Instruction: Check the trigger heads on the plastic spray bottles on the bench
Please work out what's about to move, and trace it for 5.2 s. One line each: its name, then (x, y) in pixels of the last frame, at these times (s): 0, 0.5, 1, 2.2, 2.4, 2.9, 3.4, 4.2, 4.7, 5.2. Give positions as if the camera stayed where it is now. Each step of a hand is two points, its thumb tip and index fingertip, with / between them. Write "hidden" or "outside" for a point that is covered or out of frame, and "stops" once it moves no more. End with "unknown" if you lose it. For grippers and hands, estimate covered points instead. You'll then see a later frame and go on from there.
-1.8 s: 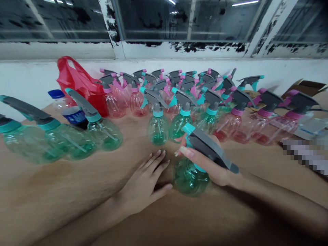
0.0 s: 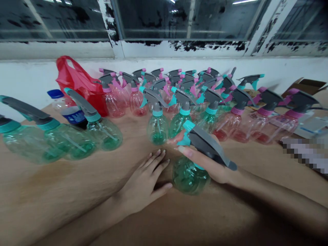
green spray bottle with grey and teal trigger head: (195, 162) (194, 161) (194, 162) (194, 160) (195, 160) (195, 160) (194, 161) (195, 160) (196, 161) (164, 152)
right hand: (180, 153)/(176, 148) (180, 153)/(174, 142) (179, 152)/(174, 143) (179, 151)/(174, 141) (180, 151)/(174, 142) (181, 151)/(174, 142) (180, 151)/(173, 142) (180, 153)/(173, 137) (183, 161)/(176, 144) unknown

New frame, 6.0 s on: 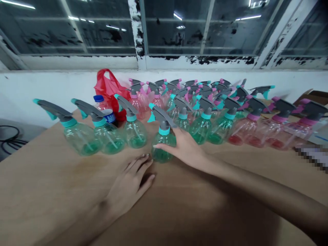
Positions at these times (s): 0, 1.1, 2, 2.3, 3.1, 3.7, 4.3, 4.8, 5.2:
green spray bottle with grey and teal trigger head: (163, 139) (158, 123) stops
green spray bottle with grey and teal trigger head: (182, 120) (182, 120) (192, 148) (215, 163) (233, 155) (228, 150) stops
left hand: (153, 176)/(154, 162) (152, 173)/(153, 159) (194, 166)/(183, 140) (219, 184)/(209, 154) (205, 183)/(201, 154) (203, 180)/(198, 155) (204, 181)/(198, 157) (205, 180)/(197, 158) unknown
right hand: (158, 145)/(165, 128) (179, 128)/(179, 127) (192, 152)/(198, 139) (223, 168)/(215, 142) (226, 138)/(216, 133) (219, 134)/(211, 130) (219, 136)/(212, 125) stops

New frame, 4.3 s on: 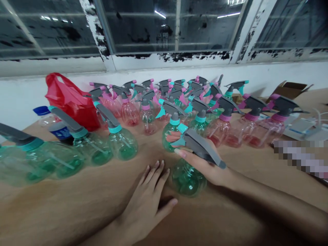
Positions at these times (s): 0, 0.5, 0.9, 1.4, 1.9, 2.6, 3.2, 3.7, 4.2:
right hand: (177, 155)/(170, 140) (177, 156)/(171, 140) (177, 156)/(171, 140) (177, 152)/(178, 151) (178, 154)/(175, 146) (179, 154)/(175, 146) (179, 155)/(176, 146) (179, 153)/(178, 151) (180, 152)/(176, 145)

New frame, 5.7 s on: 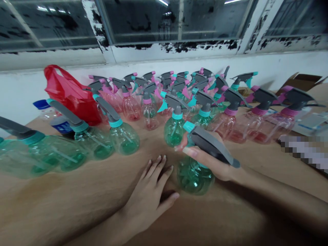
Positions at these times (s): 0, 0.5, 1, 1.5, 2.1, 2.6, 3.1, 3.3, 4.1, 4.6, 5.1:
green spray bottle with grey and teal trigger head: (198, 164) (198, 164) (198, 164) (198, 164) (200, 168) (199, 167) (197, 170) (197, 169) (149, 133) (148, 129) (149, 127)
right hand: (184, 151)/(185, 152) (184, 153)/(178, 143) (184, 152)/(179, 144) (185, 153)/(179, 144) (180, 156)/(186, 157) (182, 162)/(178, 142) (188, 177)/(187, 140) (197, 182)/(201, 148) (143, 138)/(153, 125) (142, 134)/(151, 117) (184, 133)/(186, 126)

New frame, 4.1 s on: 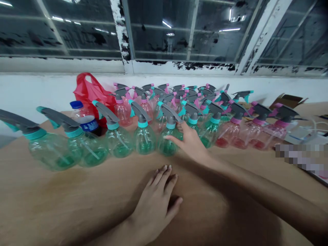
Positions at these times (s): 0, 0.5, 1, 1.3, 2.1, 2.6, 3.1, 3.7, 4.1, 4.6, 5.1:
green spray bottle with grey and teal trigger head: (192, 123) (192, 123) (192, 123) (191, 126) (215, 161) (250, 188) (249, 165) (232, 145) (230, 147) stops
left hand: (179, 198)/(176, 177) (178, 198)/(177, 178) (179, 197)/(177, 176) (178, 196)/(177, 176) (200, 193)/(190, 159) (237, 210)/(225, 170) (206, 194)/(202, 161) (199, 187)/(194, 165) stops
right hand: (166, 137)/(172, 126) (164, 133)/(170, 120) (201, 133)/(201, 129) (186, 130)/(196, 119) (204, 172)/(214, 154) (241, 179)/(222, 157) (226, 151)/(219, 146) (219, 139)/(209, 136) (216, 137)/(209, 134) (217, 138)/(206, 131) (215, 140)/(206, 131)

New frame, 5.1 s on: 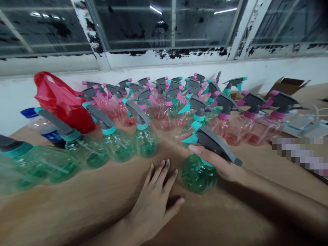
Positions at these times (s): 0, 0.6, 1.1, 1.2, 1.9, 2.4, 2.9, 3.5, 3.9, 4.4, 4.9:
right hand: (191, 149)/(182, 137) (190, 147)/(184, 143) (191, 150)/(184, 141) (192, 149)/(184, 139) (193, 150)/(183, 139) (192, 149)/(185, 140) (192, 149)/(187, 143) (191, 149)/(185, 141) (192, 149)/(184, 139) (192, 149)/(185, 140) (192, 148)/(191, 147)

